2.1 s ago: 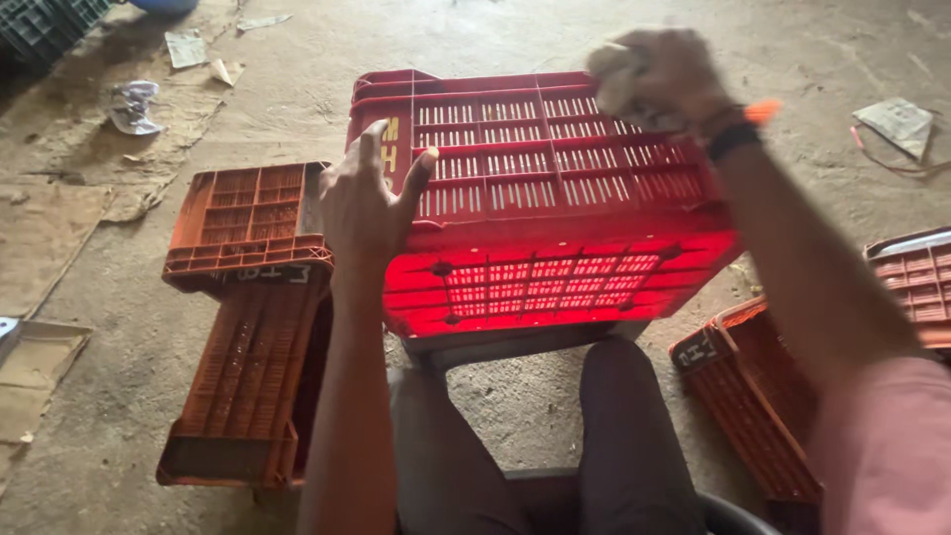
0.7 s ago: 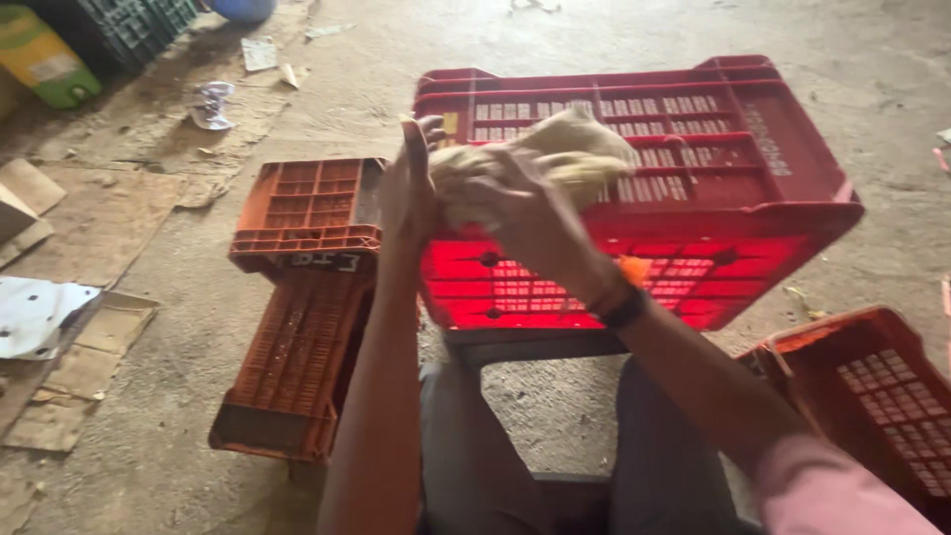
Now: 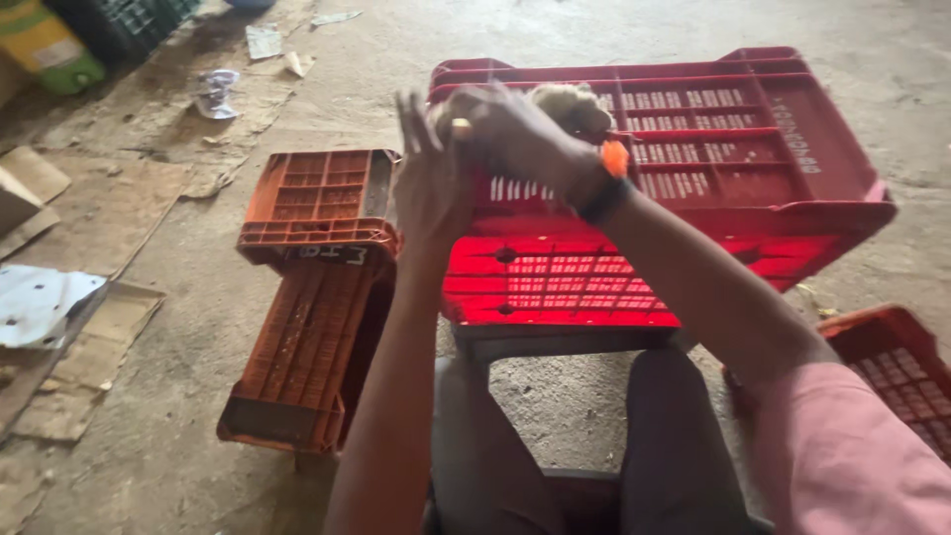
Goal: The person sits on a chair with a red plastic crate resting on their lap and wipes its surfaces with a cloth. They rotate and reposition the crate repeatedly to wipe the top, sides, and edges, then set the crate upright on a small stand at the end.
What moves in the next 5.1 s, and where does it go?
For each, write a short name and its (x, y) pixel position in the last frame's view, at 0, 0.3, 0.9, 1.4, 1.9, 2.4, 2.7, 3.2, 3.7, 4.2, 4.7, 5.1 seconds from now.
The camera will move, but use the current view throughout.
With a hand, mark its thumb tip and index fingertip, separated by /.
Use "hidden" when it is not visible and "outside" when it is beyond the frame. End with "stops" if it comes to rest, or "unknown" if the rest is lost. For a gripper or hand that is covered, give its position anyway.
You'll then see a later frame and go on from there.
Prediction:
red plastic crate: (654, 190) (641, 190) (629, 190) (633, 190) (623, 191) (609, 198) (603, 196) (602, 196) (604, 192) (606, 197) (620, 197) (628, 200)
beige cloth: (542, 116) (605, 164) (735, 146) (504, 103) (662, 71) (666, 79) (590, 109) (800, 141) (603, 193) (780, 184) (567, 149) (657, 158)
left hand: (459, 124)/(410, 91) (467, 139)/(398, 106) (501, 146)/(449, 102) (475, 126)/(389, 92) (455, 167)/(415, 132) (472, 145)/(440, 125) (507, 157)/(487, 111) (511, 146)/(478, 110) (493, 141)/(492, 129) (481, 118)/(483, 124) (461, 115)/(464, 132) (469, 123)/(470, 127)
right hand: (465, 142)/(445, 126) (596, 211)/(556, 203) (686, 157)/(668, 118) (453, 119)/(422, 108) (626, 90)/(640, 88) (623, 106)/(605, 95) (563, 138)/(528, 134) (799, 170)/(773, 127) (517, 217)/(494, 174) (788, 222)/(833, 161) (495, 186)/(493, 133) (659, 200)/(680, 144)

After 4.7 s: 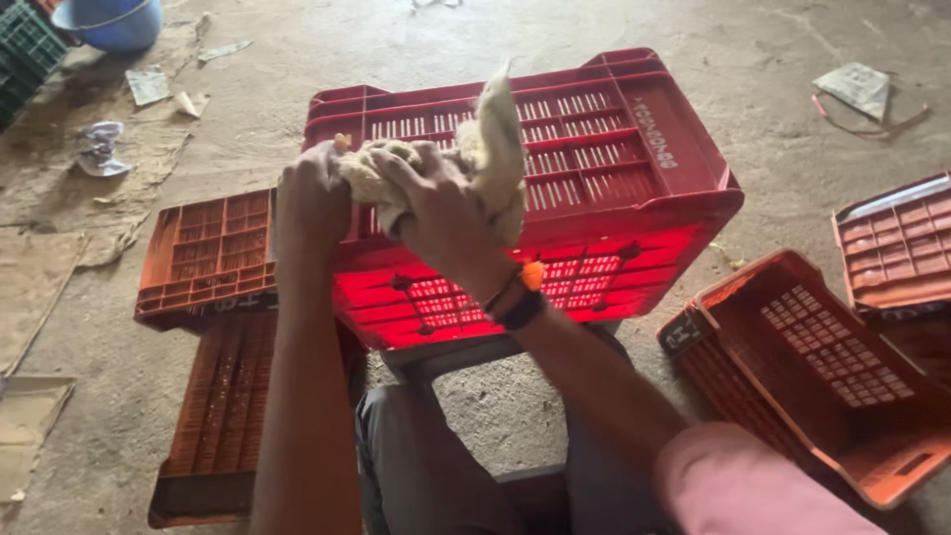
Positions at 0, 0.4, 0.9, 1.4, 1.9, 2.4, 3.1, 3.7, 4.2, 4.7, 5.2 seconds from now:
red plastic crate: (516, 201) (525, 203) (544, 200) (532, 215) (521, 200) (522, 201) (537, 199) (536, 200) (527, 205) (527, 200) (516, 206)
beige cloth: (453, 163) (539, 160) (329, 133) (608, 104) (465, 95) (590, 131) (359, 173) (437, 90) (634, 61) (386, 186) (583, 111)
left hand: (340, 147)/(350, 161) (351, 153)/(357, 156) (338, 171)/(315, 177) (343, 159)/(307, 136) (390, 146)/(374, 107) (344, 133)/(336, 107) (322, 135)/(324, 95) (313, 147)/(320, 150) (310, 146)/(325, 149) (316, 130)/(294, 104) (368, 144)/(351, 123)
right hand: (391, 211)/(376, 160) (549, 198)/(556, 143) (354, 165)/(315, 125) (630, 124)/(612, 94) (445, 105)/(436, 86) (603, 153)/(588, 139) (364, 188)/(332, 156) (457, 101)/(439, 95) (665, 98)/(645, 46) (410, 224)/(368, 199) (615, 130)/(589, 103)

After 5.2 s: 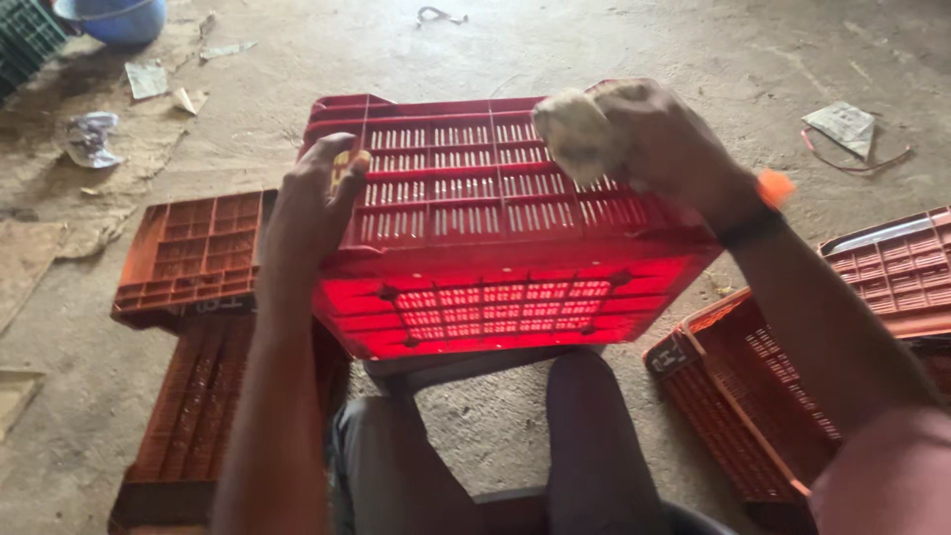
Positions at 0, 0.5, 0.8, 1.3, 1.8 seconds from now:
red plastic crate: (508, 223) (498, 221) (492, 223) (487, 220) (488, 212)
beige cloth: (580, 134) (480, 168) (659, 131) (804, 235) (741, 240)
left hand: (362, 153)/(348, 131) (325, 174)/(335, 140) (310, 174)/(309, 146) (206, 177)/(228, 162) (262, 299)/(294, 272)
right hand: (610, 154)/(586, 126) (505, 205)/(486, 198) (689, 151)/(680, 125) (776, 281)/(773, 248) (668, 283)/(728, 206)

